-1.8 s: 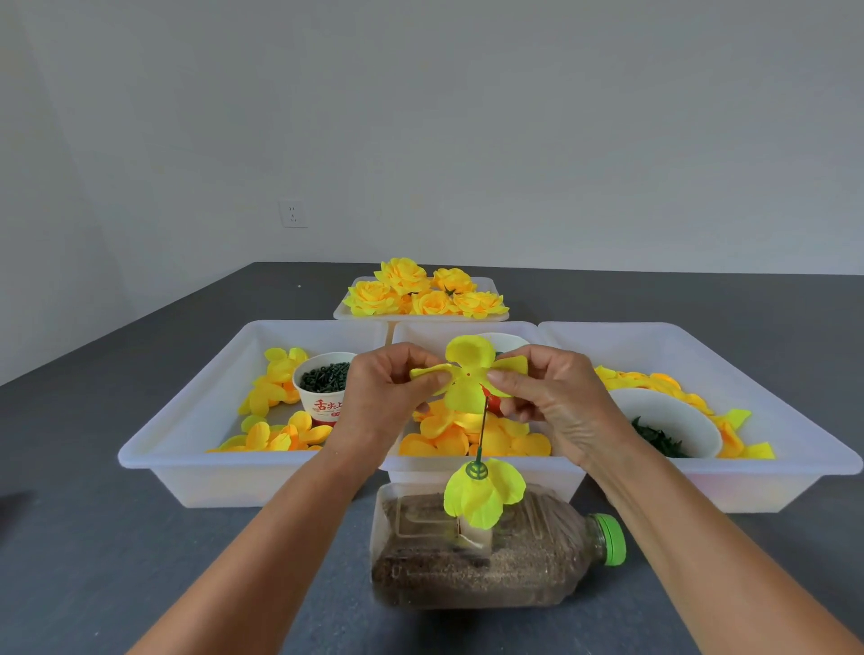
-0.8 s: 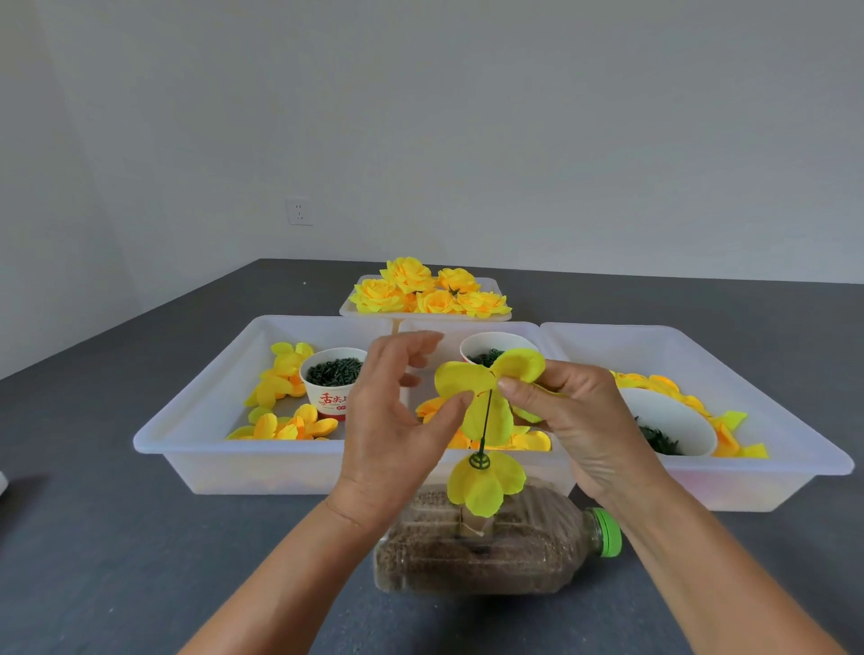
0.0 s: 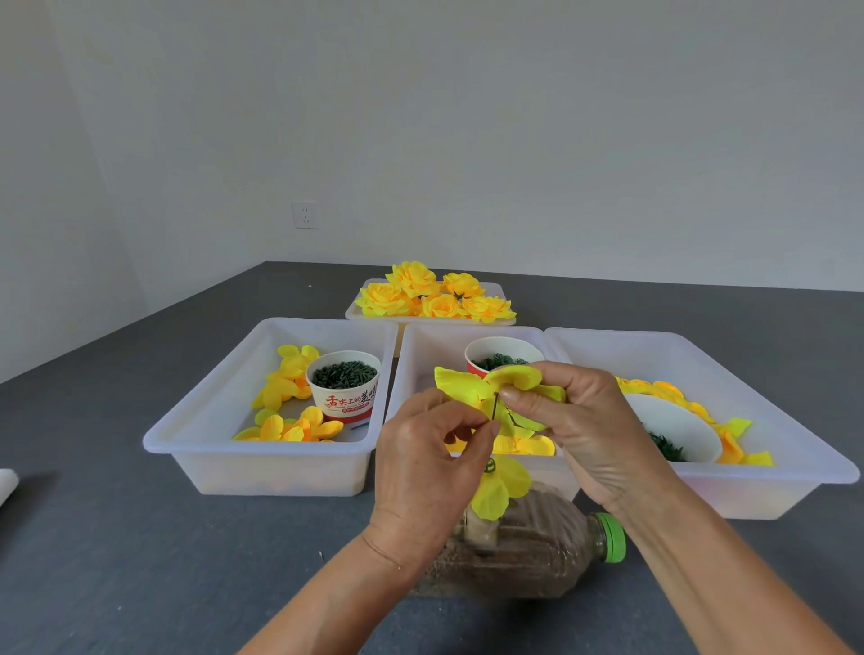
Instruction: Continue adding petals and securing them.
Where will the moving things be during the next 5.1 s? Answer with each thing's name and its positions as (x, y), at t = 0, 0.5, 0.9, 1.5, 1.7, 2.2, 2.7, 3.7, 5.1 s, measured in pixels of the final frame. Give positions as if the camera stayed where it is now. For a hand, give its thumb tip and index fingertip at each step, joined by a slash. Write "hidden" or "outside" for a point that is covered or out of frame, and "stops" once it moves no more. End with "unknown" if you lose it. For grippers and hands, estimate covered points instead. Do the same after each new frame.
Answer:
rounded yellow petal layer: (498, 392) (500, 402) (492, 432) (489, 462) (488, 473) (487, 468) (496, 466) (495, 474) (495, 484)
left hand: (495, 420)/(491, 430) (495, 422)/(492, 426) (462, 426)/(447, 391) (473, 430)/(478, 433) (479, 432)/(477, 447) (470, 439)/(475, 430) (459, 462)/(472, 448) (447, 465)/(470, 453) (465, 485)/(476, 467)
right hand: (499, 395)/(485, 381) (498, 411)/(493, 391) (505, 432)/(478, 423) (503, 446)/(492, 442) (504, 453)/(492, 452) (500, 455)/(486, 451) (507, 455)/(495, 442) (516, 473)/(494, 457) (488, 463)/(481, 458)

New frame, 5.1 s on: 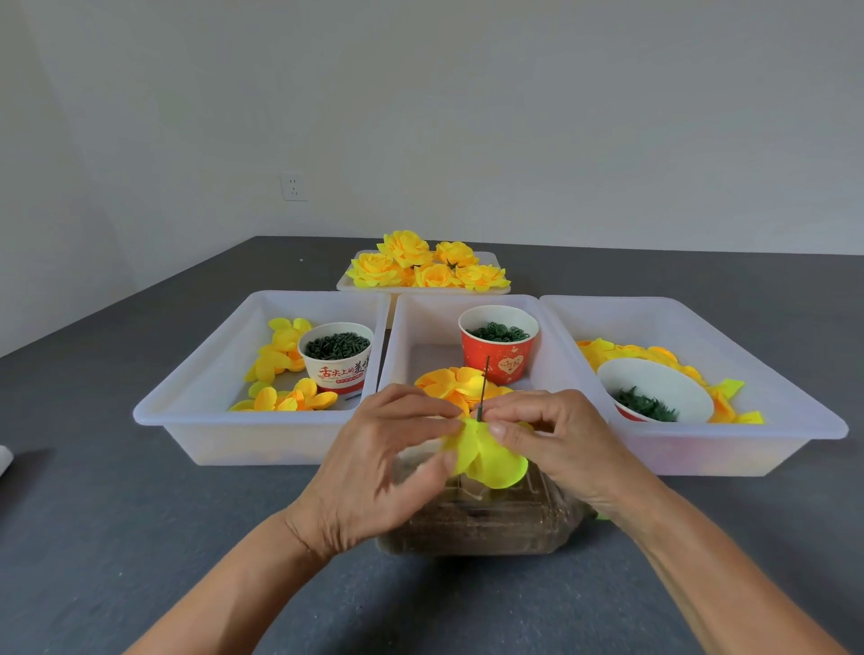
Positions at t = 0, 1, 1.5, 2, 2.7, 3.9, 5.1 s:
rounded yellow petal layer: hidden hidden (501, 372) (518, 343) (498, 337) (483, 377) (481, 432)
left hand: (457, 447)/(469, 430) (493, 418)/(486, 423) (497, 421)/(485, 429) (492, 420)/(485, 429) (491, 418)/(484, 427) (487, 419)/(486, 420) (447, 416)/(466, 400)
right hand: (481, 427)/(474, 421) (485, 414)/(502, 399) (522, 377)/(514, 377) (513, 351)/(519, 354) (502, 351)/(488, 344) (505, 373)/(495, 356) (499, 407)/(490, 414)

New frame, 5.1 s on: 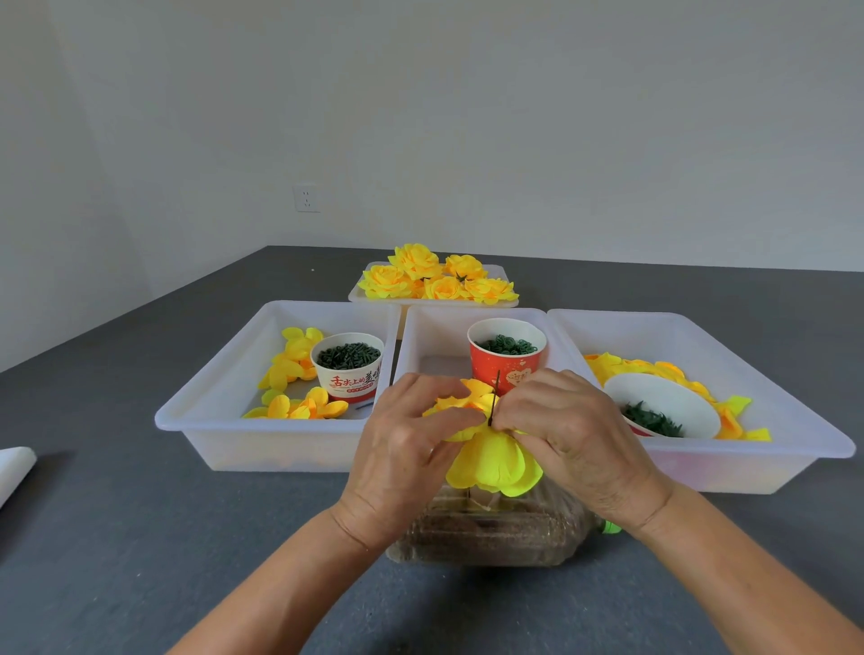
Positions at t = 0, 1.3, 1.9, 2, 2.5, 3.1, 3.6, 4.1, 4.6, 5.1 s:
left hand: (457, 427)/(476, 412) (469, 425)/(477, 430) (445, 474)/(485, 418) (452, 487)/(486, 426) (469, 459)/(483, 441) (462, 472)/(481, 448) (469, 460)/(482, 441) (455, 443)/(476, 437) (467, 450)/(481, 440) (498, 428)/(494, 414)
right hand: (508, 419)/(499, 426) (504, 448)/(498, 452) (528, 487)/(519, 455) (533, 507)/(520, 471) (522, 486)/(521, 485) (479, 428)/(484, 431) (533, 486)/(510, 446) (519, 483)/(513, 492) (490, 420)/(490, 412) (484, 442)/(478, 438)

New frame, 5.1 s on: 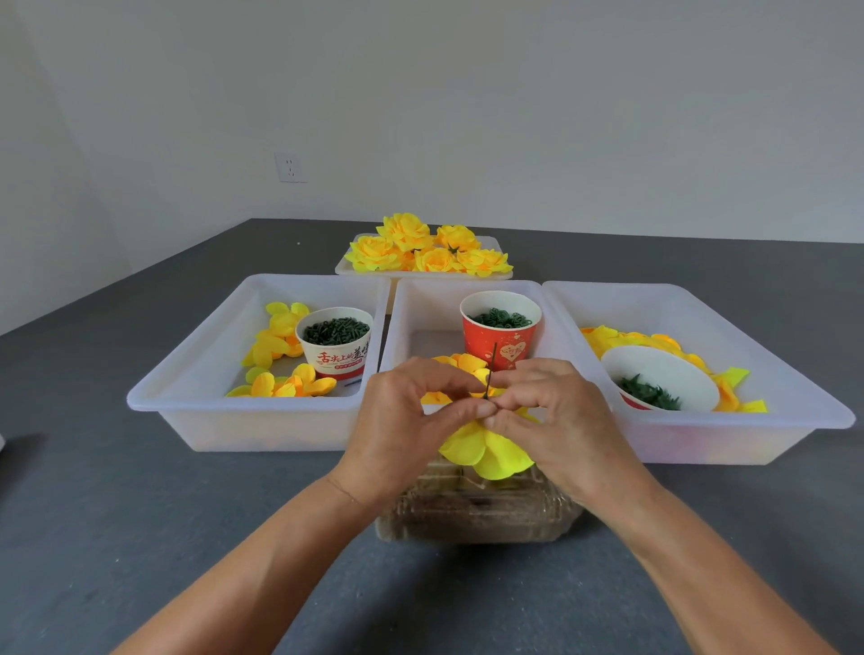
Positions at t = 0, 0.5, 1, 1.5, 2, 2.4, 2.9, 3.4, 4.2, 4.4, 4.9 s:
pointed yellow petal layer: hidden hidden hidden hidden hidden hidden (667, 262) (562, 292) (492, 334) stops
left hand: (493, 404)/(489, 390) (492, 407)/(486, 411) (490, 410)/(479, 416) (490, 409)/(480, 415) (486, 410)/(478, 417) (490, 409)/(481, 418) (492, 409)/(479, 417) (485, 409)/(475, 418) (486, 407)/(482, 411) stops
right hand: (478, 419)/(471, 414) (481, 423)/(496, 412) (496, 396)/(502, 396) (620, 330)/(625, 333) (603, 350)/(605, 342) (604, 349)/(606, 341) (664, 265)/(671, 268) (559, 314)/(563, 296) (495, 346)/(482, 328) (495, 347)/(485, 347) (496, 354)/(488, 344)

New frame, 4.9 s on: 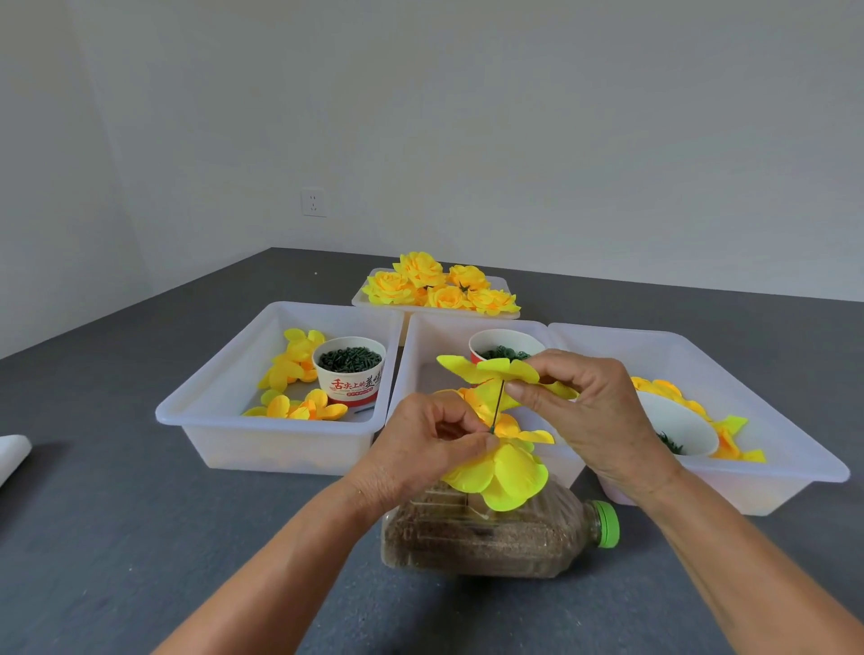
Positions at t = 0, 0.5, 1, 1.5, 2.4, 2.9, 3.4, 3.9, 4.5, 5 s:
pointed yellow petal layer: (502, 374) (498, 387) (492, 421) (487, 437) (494, 438) (496, 444) (499, 443) (496, 444) (495, 442) (498, 433)
left hand: (494, 439)/(490, 445) (492, 439)/(486, 442) (487, 446)/(496, 430) (473, 459)/(480, 391) (467, 426)/(479, 424) (483, 416)/(482, 423) (487, 416)/(484, 421) (488, 410)/(481, 423) (488, 417)/(481, 429) (469, 428)/(477, 418)
right hand: (505, 390)/(497, 380) (504, 389)/(498, 376) (509, 414)/(499, 412) (507, 426)/(497, 424) (509, 424)/(501, 424) (512, 425)/(503, 426) (510, 423)/(500, 424) (504, 417)/(509, 432) (510, 423)/(506, 433) (500, 431)/(491, 415)

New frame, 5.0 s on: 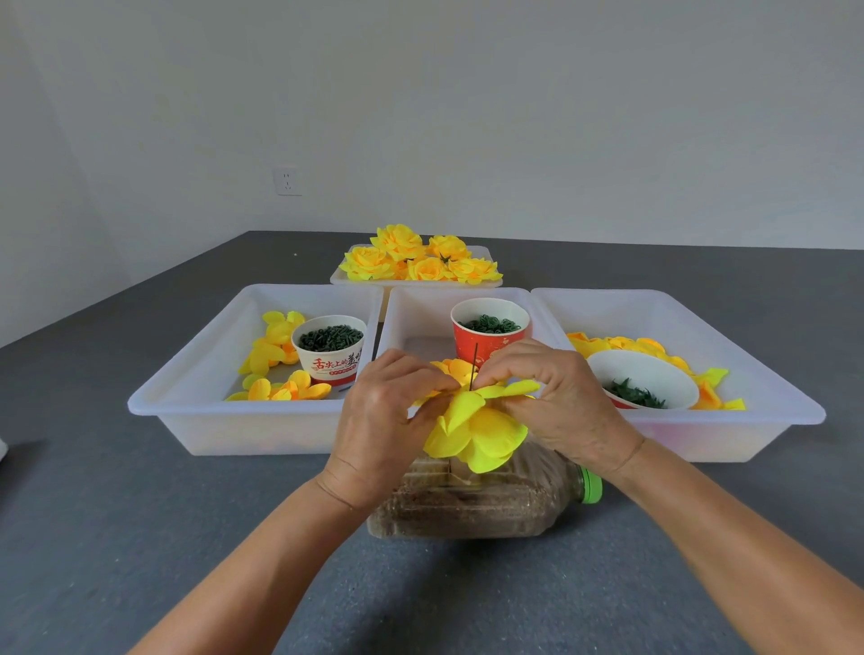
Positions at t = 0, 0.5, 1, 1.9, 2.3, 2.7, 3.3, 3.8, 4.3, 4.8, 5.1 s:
pointed yellow petal layer: (475, 398) (474, 383) (473, 410) (471, 413) (474, 418) (480, 410) stops
pointed yellow petal layer: hidden hidden hidden hidden hidden hidden hidden hidden hidden (604, 294) (615, 277)
left hand: (446, 396)/(454, 385) (457, 391)/(446, 385) (457, 381)/(458, 400) (467, 396)/(456, 403) (479, 403)/(475, 403) (478, 403)/(471, 408) stops
right hand: (476, 397)/(466, 381) (472, 397)/(474, 376) (487, 395)/(482, 404) (497, 406)/(468, 403) (500, 418)/(494, 413) (564, 338)/(552, 327) (587, 358)/(589, 356) (610, 337)/(603, 340) (589, 354)/(591, 350) (604, 292)/(610, 293) (623, 266)/(617, 283)

